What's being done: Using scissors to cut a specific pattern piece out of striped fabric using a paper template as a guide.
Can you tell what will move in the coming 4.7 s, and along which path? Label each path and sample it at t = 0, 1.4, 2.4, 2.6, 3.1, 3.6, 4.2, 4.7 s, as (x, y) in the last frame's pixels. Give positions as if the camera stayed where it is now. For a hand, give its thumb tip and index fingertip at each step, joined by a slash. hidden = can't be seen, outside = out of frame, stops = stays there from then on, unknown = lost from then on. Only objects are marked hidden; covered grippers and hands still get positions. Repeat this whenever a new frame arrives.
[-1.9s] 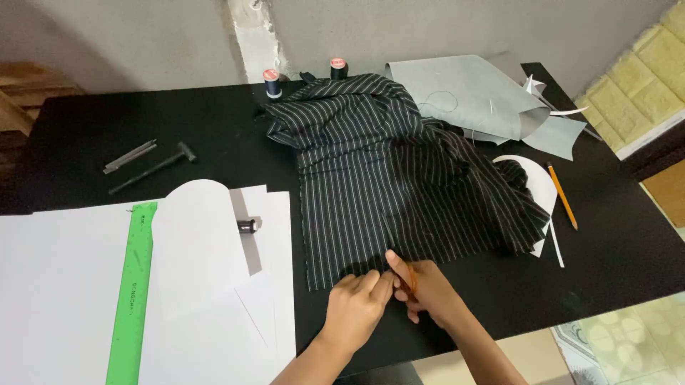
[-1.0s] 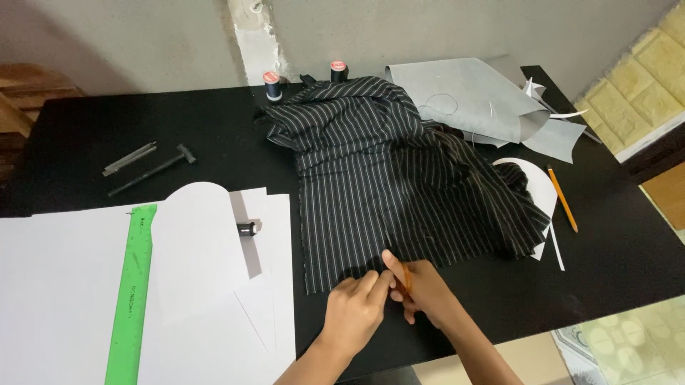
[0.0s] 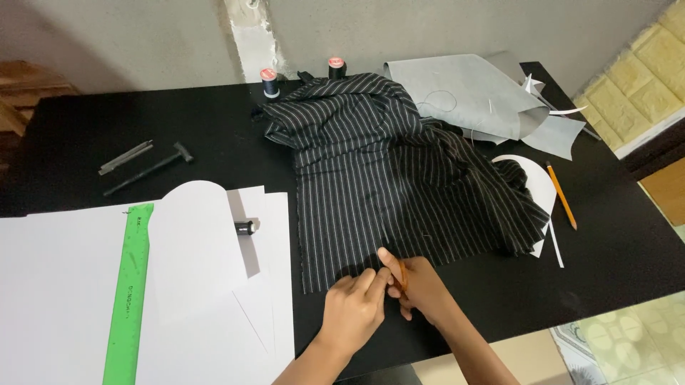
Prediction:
orange-handled scissors: (396, 264) (395, 253) (395, 252) (397, 250) (392, 241) (392, 241) (391, 240) (405, 262)
right hand: (379, 253)/(398, 289) (378, 240)/(395, 278) (377, 238)/(395, 279) (380, 237)/(398, 280) (374, 228)/(394, 262) (374, 227)/(399, 264) (372, 226)/(394, 262) (397, 265)/(418, 305)

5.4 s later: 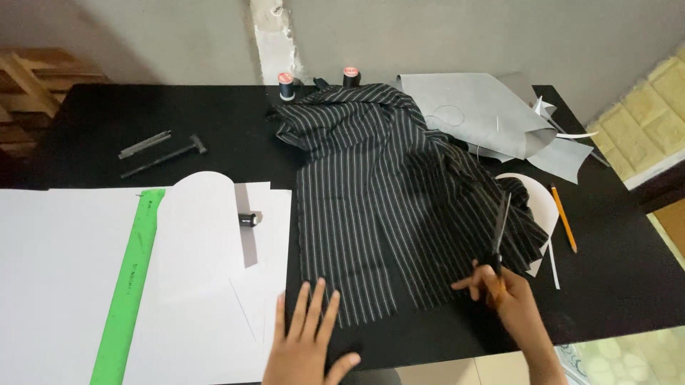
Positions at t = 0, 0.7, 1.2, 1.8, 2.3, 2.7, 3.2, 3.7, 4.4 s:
orange-handled scissors: (496, 257) (418, 268) (402, 250) (395, 246) stops
left hand: (363, 354)/(338, 292) (386, 309)/(380, 312) (380, 310)/(375, 315) stops
right hand: (481, 263)/(478, 285) (411, 261)/(422, 305) (389, 243)/(402, 278) (379, 239)/(407, 271) (377, 239)/(404, 271) (379, 236)/(406, 269) (377, 237)/(403, 268) stops

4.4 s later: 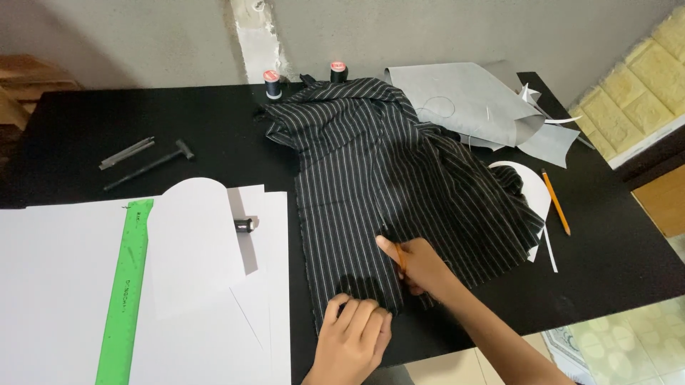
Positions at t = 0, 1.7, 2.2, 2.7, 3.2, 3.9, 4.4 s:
orange-handled scissors: (394, 244) (515, 254) (423, 244) (408, 229) (403, 251) (424, 256) (441, 246)
arch-shaped white paper template: (195, 245) (173, 248) (352, 286) (356, 263) (355, 271) stops
left hand: (387, 312)/(383, 321) (166, 272)/(171, 259) (417, 344)/(417, 340) (322, 323)/(314, 290) (332, 325)/(320, 287) (328, 324)/(327, 286) (341, 243)/(309, 227)
right hand: (378, 237)/(404, 269) (498, 282)/(491, 277) (395, 267)/(389, 260) (390, 248)/(391, 244) (388, 265)/(394, 256) (395, 260)/(400, 249) (416, 247)/(427, 240)

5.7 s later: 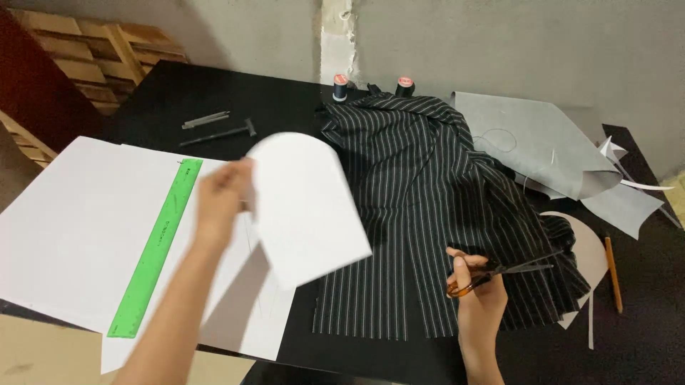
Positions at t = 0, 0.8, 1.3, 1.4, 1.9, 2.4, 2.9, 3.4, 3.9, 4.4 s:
orange-handled scissors: (487, 274) (457, 272) (429, 131) (410, 139) (573, 86) (550, 224) (502, 181) (516, 267) (468, 305) (457, 285)
black pinstriped fabric: (438, 214) (438, 214) (439, 225) (435, 220) (483, 197) (490, 298) (472, 251) (468, 250) (464, 249) (460, 244)
arch-shaped white paper template: (305, 207) (212, 221) stops
left hand: (248, 176)/(255, 172) (369, 227)/(340, 225) (373, 305)/(354, 298) (360, 314)/(351, 307) (278, 221)/(278, 224) (310, 276)/(300, 295) (285, 237)/(262, 266) (279, 259)/(268, 263) (400, 289)/(390, 269) (397, 279)/(388, 263)
right hand: (460, 261)/(458, 262) (431, 271)/(432, 262) (423, 145)/(438, 133) (418, 153)/(425, 127) (536, 108)/(555, 101) (521, 231)/(544, 242) (490, 187)/(501, 197) (541, 283)/(502, 330) (468, 303)/(504, 360) (457, 288)/(491, 332)

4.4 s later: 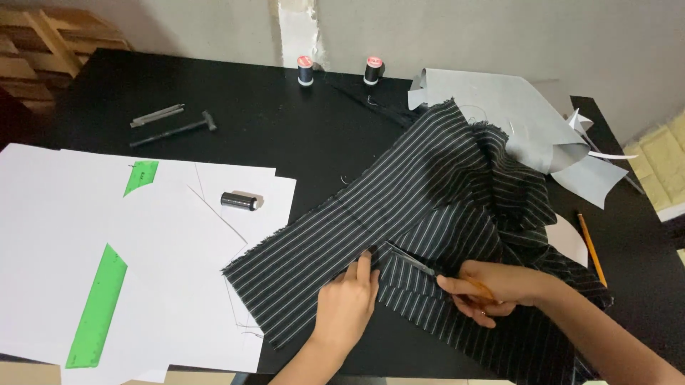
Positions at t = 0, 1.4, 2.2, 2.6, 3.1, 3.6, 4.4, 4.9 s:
orange-handled scissors: (438, 275) (429, 277) (429, 279) (428, 280) (428, 281) (421, 274) (413, 272) (410, 271)
left hand: (377, 273)/(367, 257) (374, 272)/(366, 277) stops
right hand: (438, 278)/(474, 320) (422, 288)/(462, 319) (419, 291)/(465, 319) (419, 294)/(464, 319) (417, 295)/(460, 320) (421, 280)/(450, 315) (404, 284)/(442, 313) (400, 282)/(442, 315)

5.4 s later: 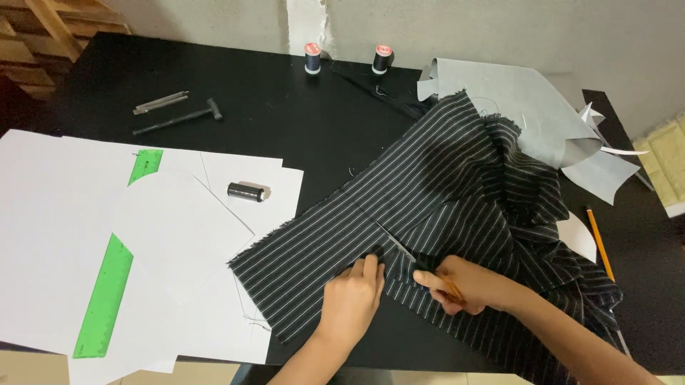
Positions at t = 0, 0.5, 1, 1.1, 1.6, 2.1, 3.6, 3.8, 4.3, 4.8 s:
orange-handled scissors: (421, 265) (421, 265) (420, 265) (420, 265) (412, 256) stops
right hand: (410, 275)/(452, 307) (409, 277)/(453, 309) (410, 280)/(450, 301) (410, 280)/(457, 304) (400, 267)/(445, 296) (400, 264)/(441, 293) (397, 262)/(443, 297) (398, 261)/(441, 296) (397, 260)/(438, 292) (395, 264)/(436, 290)

